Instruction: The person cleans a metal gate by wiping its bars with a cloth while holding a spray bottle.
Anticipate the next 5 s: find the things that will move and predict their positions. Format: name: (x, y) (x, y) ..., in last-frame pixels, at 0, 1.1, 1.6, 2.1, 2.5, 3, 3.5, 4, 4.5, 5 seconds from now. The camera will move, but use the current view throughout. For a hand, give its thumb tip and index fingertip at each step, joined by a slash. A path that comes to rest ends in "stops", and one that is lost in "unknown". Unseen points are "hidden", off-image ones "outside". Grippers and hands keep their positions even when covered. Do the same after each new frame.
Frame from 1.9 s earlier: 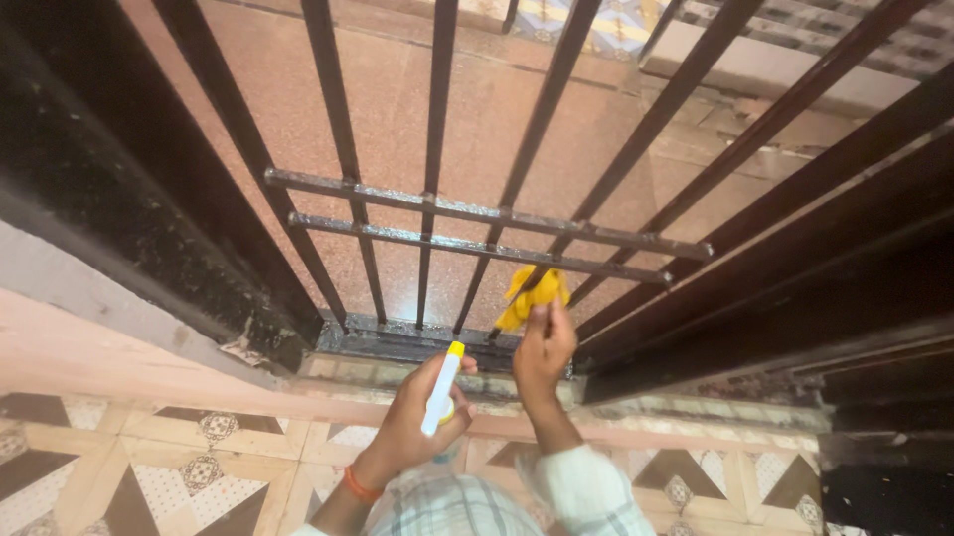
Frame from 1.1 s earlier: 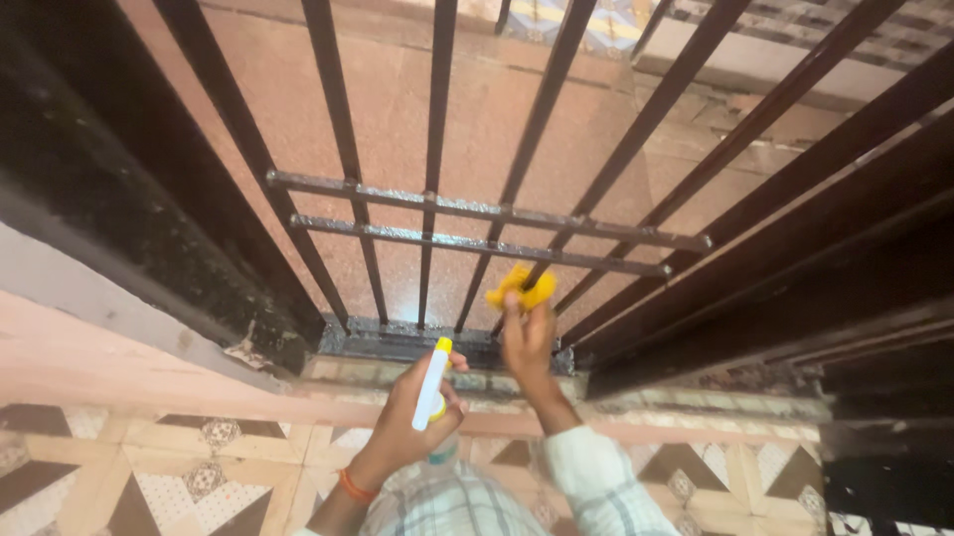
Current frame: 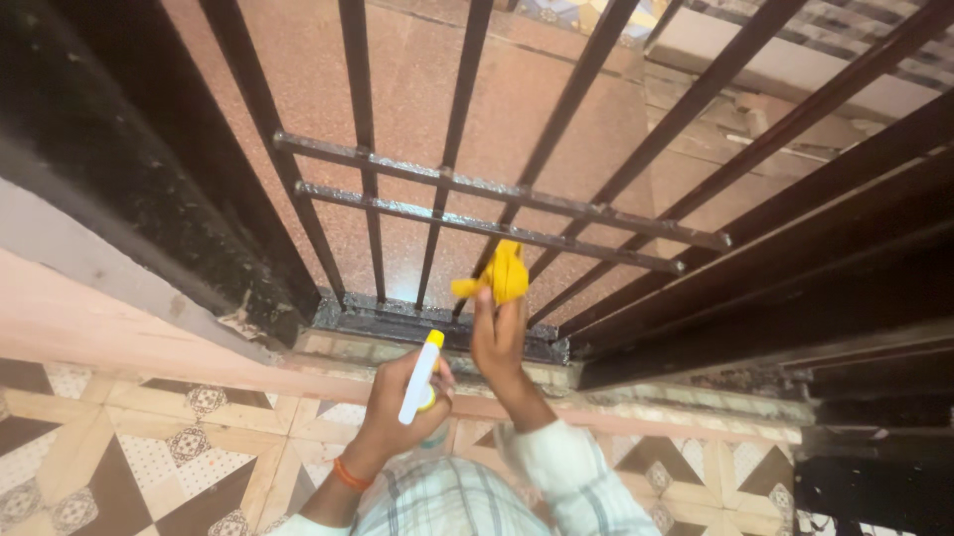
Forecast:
yellow cloth: (502, 274) (501, 277) (517, 316) (493, 244) (467, 298) (491, 259) (457, 324) (433, 251) (419, 306) (433, 255)
spray bottle with white and yellow trigger head: (422, 387) (424, 356) (423, 326) (421, 331) (403, 301) (403, 313) (407, 305) (356, 332) (341, 333) (333, 340)
left hand: (448, 394)/(450, 373) (453, 349)/(450, 339) (450, 335)/(460, 302) (447, 340)/(460, 311) (427, 305)/(435, 269) (426, 319)/(428, 268) (410, 323)/(425, 275) (377, 341)/(389, 290) (365, 343)/(375, 293) (366, 353)/(376, 299)
right hand: (484, 286)/(488, 265) (487, 279)/(479, 270) (507, 332)/(514, 305) (489, 251)/(486, 240) (460, 294)/(453, 294) (482, 251)/(469, 248) (448, 343)/(455, 315) (424, 263)/(413, 254) (406, 302)/(403, 301) (419, 256)/(406, 251)

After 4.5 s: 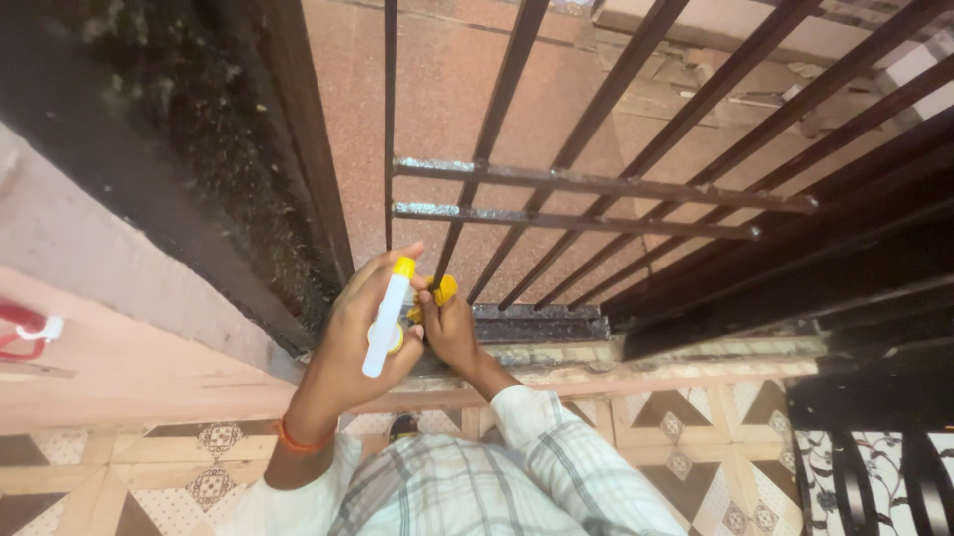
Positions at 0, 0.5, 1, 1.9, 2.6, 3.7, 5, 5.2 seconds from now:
yellow cloth: (437, 292) (459, 235) (430, 311) (386, 274) (406, 241) (583, 225) (526, 201) (597, 205)
spray bottle with white and yellow trigger head: (388, 325) (380, 334) (382, 336) (351, 380) (395, 369) (396, 343) (452, 306) (459, 293)
left hand: (412, 333)/(417, 279) (414, 343)/(419, 285) (415, 345)/(418, 290) (384, 379)/(393, 324) (425, 369)/(437, 314) (440, 340)/(452, 279) (498, 299)/(506, 233) (489, 287)/(514, 225)
right hand: (425, 288)/(419, 288) (447, 238)/(429, 235) (425, 320)/(420, 312) (366, 288)/(363, 284) (392, 258)/(386, 225) (560, 227)/(590, 181) (534, 214)/(553, 186) (577, 204)/(618, 204)

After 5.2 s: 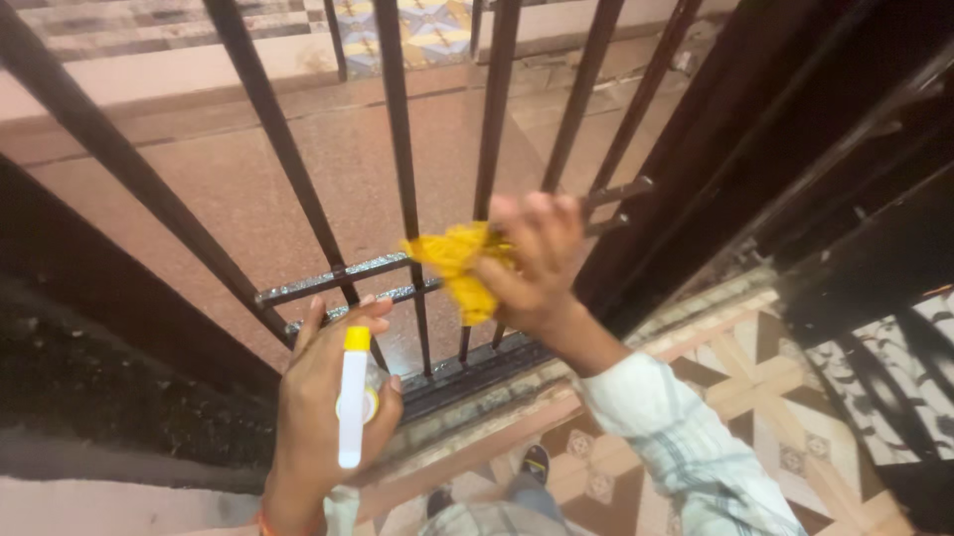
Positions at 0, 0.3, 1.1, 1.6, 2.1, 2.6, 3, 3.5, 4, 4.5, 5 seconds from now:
yellow cloth: (461, 265) (563, 220) (525, 231) (573, 205) (565, 195) (549, 210) (556, 208) (590, 227) (557, 256) (578, 281) (569, 274)
spray bottle with white and yellow trigger head: (356, 399) (352, 387) (359, 393) (364, 393) (358, 379) (401, 342) (436, 311) (470, 312) (473, 331) (475, 341) (481, 342)
left hand: (389, 378)/(380, 322) (381, 367)/(370, 313) (389, 376)/(377, 313) (394, 378)/(383, 326) (389, 354)/(367, 302) (428, 340)/(430, 283) (456, 320)/(479, 258) (486, 317)/(495, 253) (488, 345)/(508, 286) (498, 355)/(515, 302) (502, 360)/(520, 308)
right hand: (443, 271)/(478, 256) (546, 222)/(572, 202) (523, 237)/(522, 223) (570, 223)/(568, 213) (580, 217)/(561, 171) (565, 241)/(549, 179) (568, 224)/(549, 190) (587, 267)/(587, 209) (572, 278)/(562, 236) (590, 312)/(583, 251) (574, 292)/(565, 246)

